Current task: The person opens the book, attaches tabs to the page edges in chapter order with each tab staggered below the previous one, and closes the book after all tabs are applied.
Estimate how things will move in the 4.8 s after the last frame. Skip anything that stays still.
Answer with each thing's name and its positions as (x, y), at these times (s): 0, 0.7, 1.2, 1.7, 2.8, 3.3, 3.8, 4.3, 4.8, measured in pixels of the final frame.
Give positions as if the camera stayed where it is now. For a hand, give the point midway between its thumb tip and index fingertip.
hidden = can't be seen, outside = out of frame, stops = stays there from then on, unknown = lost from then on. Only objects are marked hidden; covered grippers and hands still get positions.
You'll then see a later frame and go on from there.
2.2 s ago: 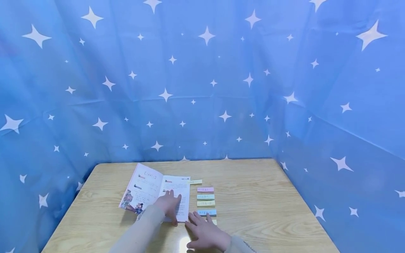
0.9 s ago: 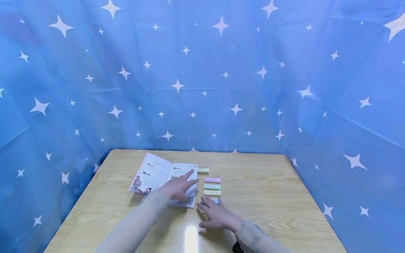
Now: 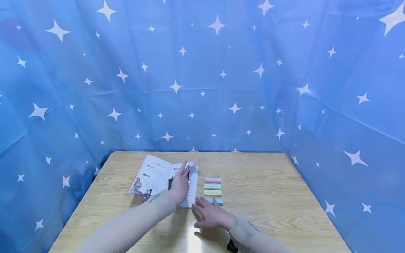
left hand: (188, 188) (172, 188) (184, 186) unknown

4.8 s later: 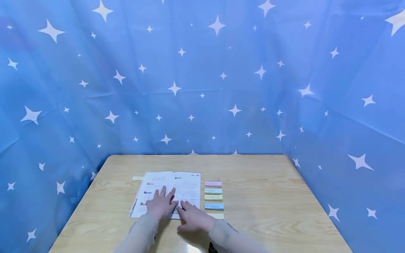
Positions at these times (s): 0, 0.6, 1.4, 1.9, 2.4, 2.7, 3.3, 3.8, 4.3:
left hand: (181, 196) (168, 192) stops
right hand: (182, 219) (180, 217) (171, 195) (172, 188) (174, 182) (173, 190) (169, 211) (167, 227) (187, 209)

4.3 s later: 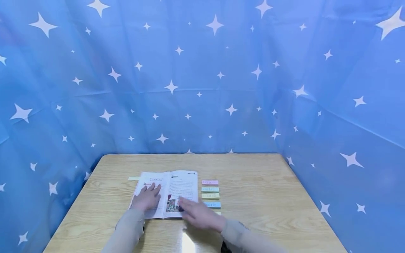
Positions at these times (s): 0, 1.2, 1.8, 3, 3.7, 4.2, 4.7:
left hand: (164, 191) (171, 195) (171, 193) (208, 183) (207, 188) stops
right hand: (185, 208) (219, 185) (222, 183) (216, 184) (216, 186) (216, 183) (214, 181)

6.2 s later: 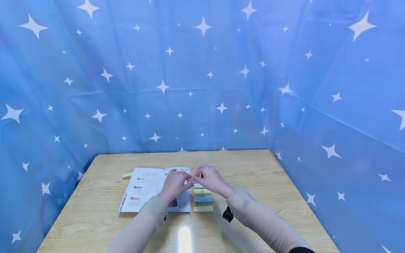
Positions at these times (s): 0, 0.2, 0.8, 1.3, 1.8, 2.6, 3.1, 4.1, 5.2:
pink sticky tab pad: (194, 181) (194, 182) (197, 187) (207, 218) stops
pink labeled sticky tab: (194, 179) (194, 178) (197, 173) (208, 168) (208, 172) (200, 175) (197, 177) (196, 179) (195, 181)
left hand: (198, 183) (198, 183) (197, 190) (209, 218) (209, 224) (193, 187) (190, 184) (194, 183) (195, 188)
right hand: (198, 180) (198, 180) (208, 171) (219, 167) (219, 172) (209, 175) (206, 176) (204, 178) (204, 180)

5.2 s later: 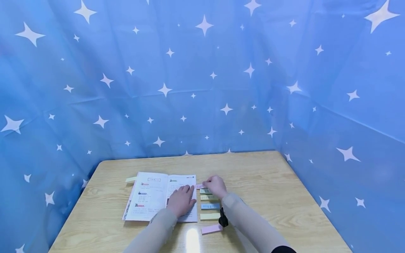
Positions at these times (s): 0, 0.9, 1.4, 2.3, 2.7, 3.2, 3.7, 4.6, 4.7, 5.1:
left hand: (199, 194) (199, 193) (199, 192) (200, 192) (202, 189) (199, 192) (197, 194) (198, 198) (197, 201) (191, 210)
right hand: (209, 186) (208, 198) (198, 230) (198, 235) (198, 235) (197, 236) (197, 234) (206, 211) (207, 211) (209, 215)

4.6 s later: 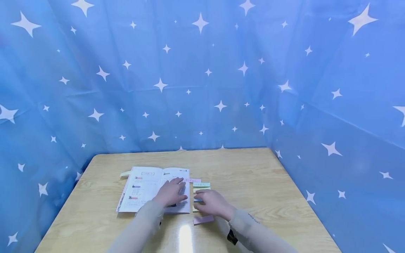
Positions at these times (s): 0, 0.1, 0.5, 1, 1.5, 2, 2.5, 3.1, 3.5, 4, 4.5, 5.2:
pink labeled sticky tab: (194, 181) (194, 181) (194, 181) (194, 181) (191, 170) (185, 163) (172, 161) (156, 160) (145, 159) (128, 173) (125, 182) (125, 182)
left hand: (191, 191) (190, 194) (185, 203) (185, 202) (187, 191) (181, 188) (184, 188) (182, 185) (159, 179) (161, 192) (167, 194) (156, 190)
right hand: (199, 203) (200, 203) (202, 207) (202, 206) (194, 209) (190, 212) (192, 209) (186, 201) (182, 210) (174, 213) (171, 207) (166, 201)

